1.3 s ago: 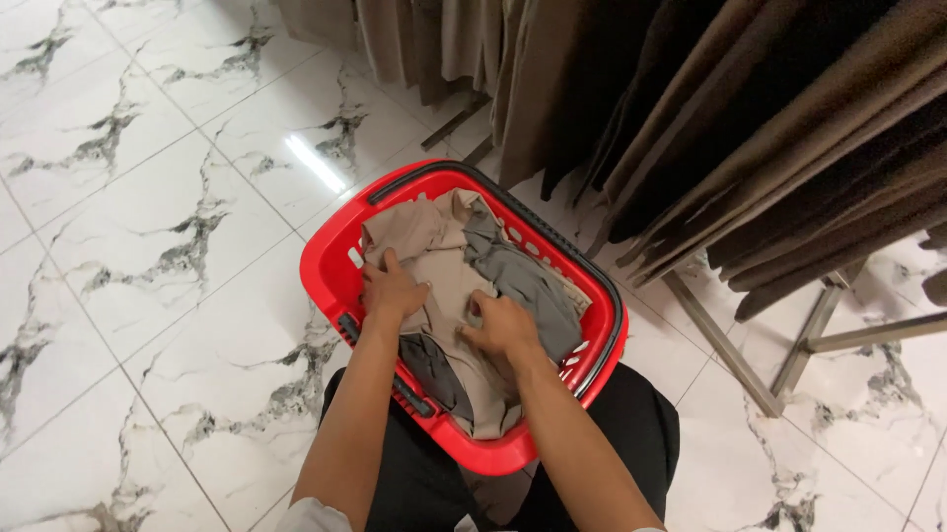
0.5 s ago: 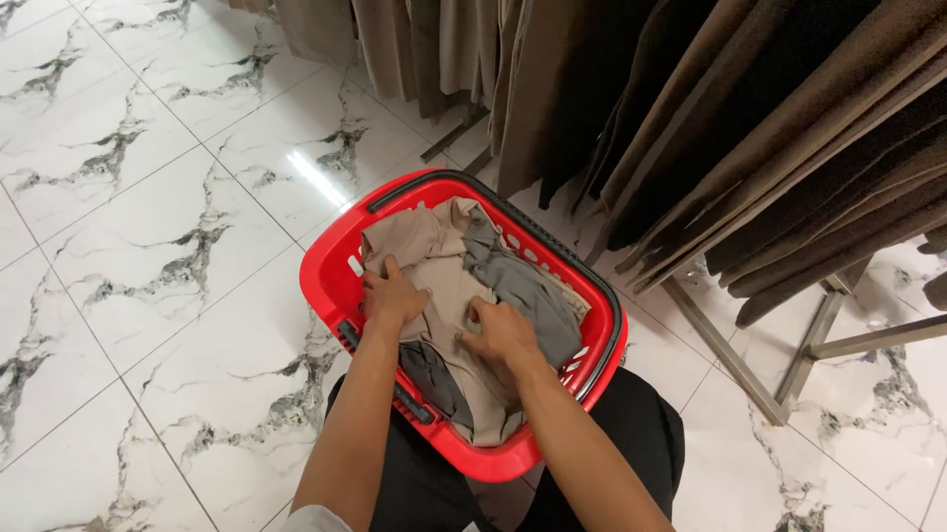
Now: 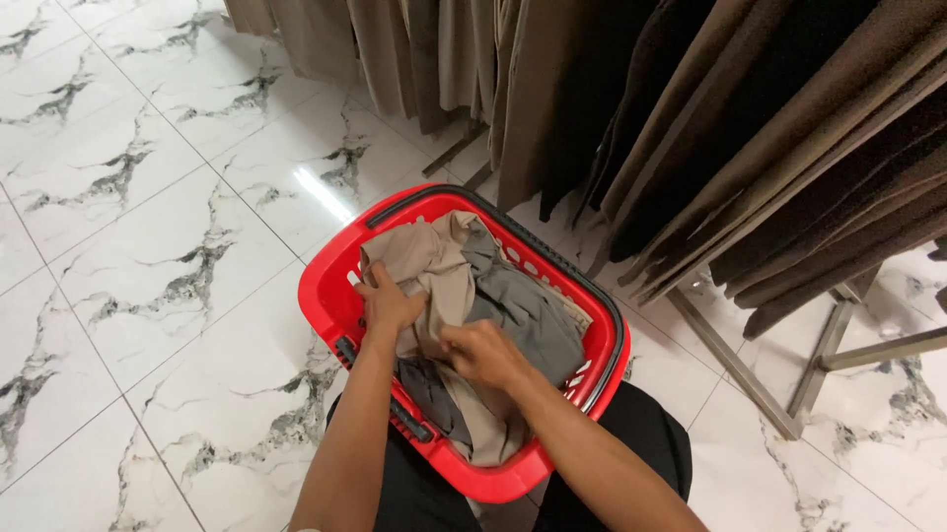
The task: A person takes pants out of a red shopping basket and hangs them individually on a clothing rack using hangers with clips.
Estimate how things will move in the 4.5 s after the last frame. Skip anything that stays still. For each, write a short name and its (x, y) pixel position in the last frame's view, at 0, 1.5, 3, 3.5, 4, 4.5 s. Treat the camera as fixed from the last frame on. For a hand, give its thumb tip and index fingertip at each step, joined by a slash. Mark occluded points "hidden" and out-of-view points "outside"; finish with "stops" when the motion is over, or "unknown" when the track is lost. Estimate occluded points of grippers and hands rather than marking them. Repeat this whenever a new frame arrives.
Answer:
grey pants: (525, 313) (468, 256) (465, 260) (432, 246) (417, 262) (404, 258)
beige pants: (440, 288) (408, 273) (399, 297) (397, 380) (403, 369) (381, 347)
left hand: (425, 292)/(382, 266) (455, 295)/(436, 244) (486, 362)/(472, 321) (381, 289)/(388, 253) (355, 351)/(342, 303) (406, 373)/(411, 297)
right hand: (453, 351)/(450, 350) (469, 315)/(471, 316) (506, 280)/(510, 296) (497, 284)/(520, 263) (467, 322)/(525, 256) (463, 326)/(471, 333)

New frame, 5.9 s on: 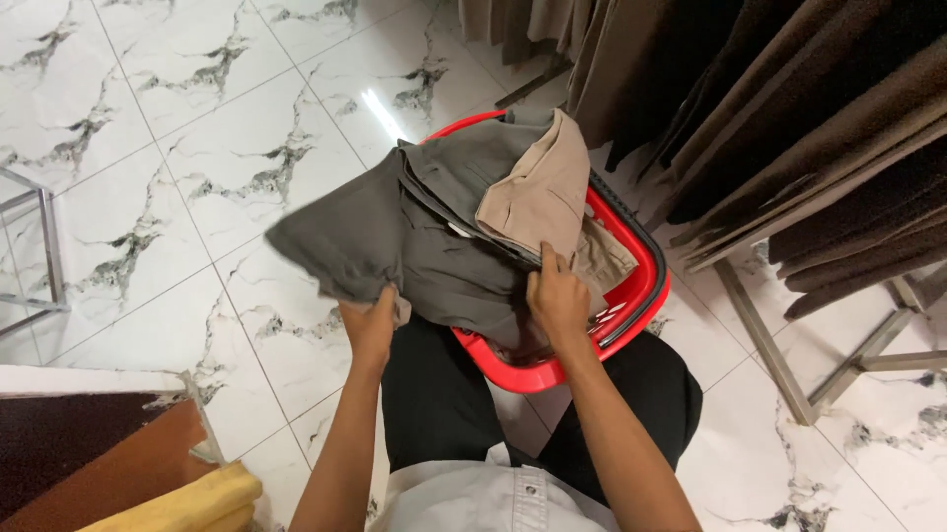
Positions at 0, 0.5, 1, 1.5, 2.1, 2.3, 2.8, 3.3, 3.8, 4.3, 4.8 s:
grey pants: (429, 236) (480, 214) (592, 250) (578, 239) (537, 215) (542, 205) (524, 220) (522, 210) (501, 213) stops
beige pants: (536, 192) (624, 213) (423, 165) (413, 166) (315, 113) (359, 159) (359, 159) (631, 284) (638, 292) stops
left hand: (394, 285)/(358, 272) (385, 184)/(361, 143) (455, 241)/(427, 169) (451, 299)/(482, 255) (407, 126)/(380, 65) (543, 353)/(547, 277) (492, 249)/(473, 252) (508, 347)/(498, 305) (469, 295)/(452, 276) (475, 314)/(465, 284) (478, 312)/(470, 298)
right hand: (534, 275)/(543, 242) (582, 295)/(578, 286) (578, 322)/(597, 330) (578, 330)/(576, 345) (554, 324)/(562, 334) (530, 303)/(540, 307) (564, 313)/(642, 309) (570, 318)/(640, 305) (546, 319)/(549, 344) (512, 335)/(532, 363) (519, 326)/(530, 361)

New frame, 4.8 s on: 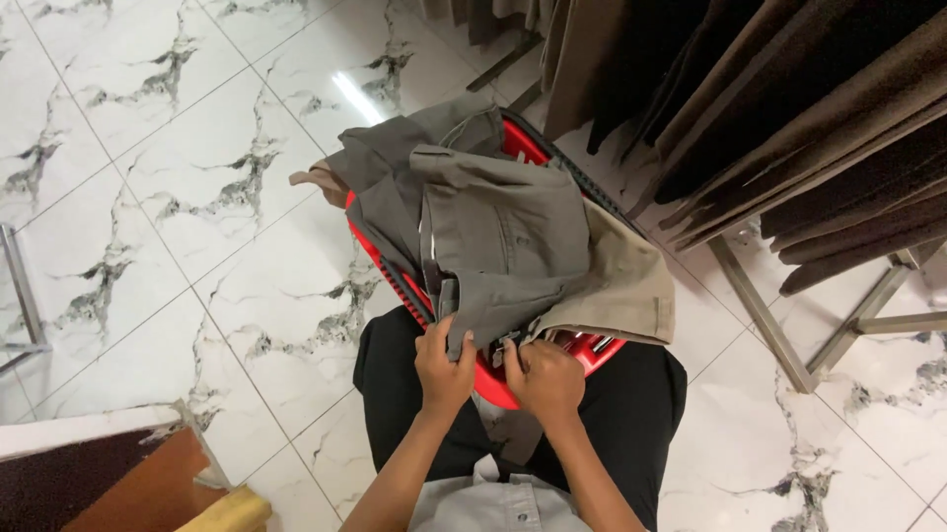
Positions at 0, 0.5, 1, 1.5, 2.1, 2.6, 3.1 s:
grey pants: (481, 229) (484, 239) (473, 236) (503, 251) (510, 243) (519, 214) hidden
left hand: (468, 331)/(458, 319) (487, 344)/(471, 311) (506, 382)/(526, 373) (484, 360)/(501, 334) (488, 344)/(482, 345) (483, 338)/(480, 332) unknown
right hand: (512, 345)/(526, 381) (512, 351)/(521, 330) (472, 349)/(466, 330) (649, 280)/(626, 228) (678, 238)/(722, 258) (653, 221)/(638, 200) unknown

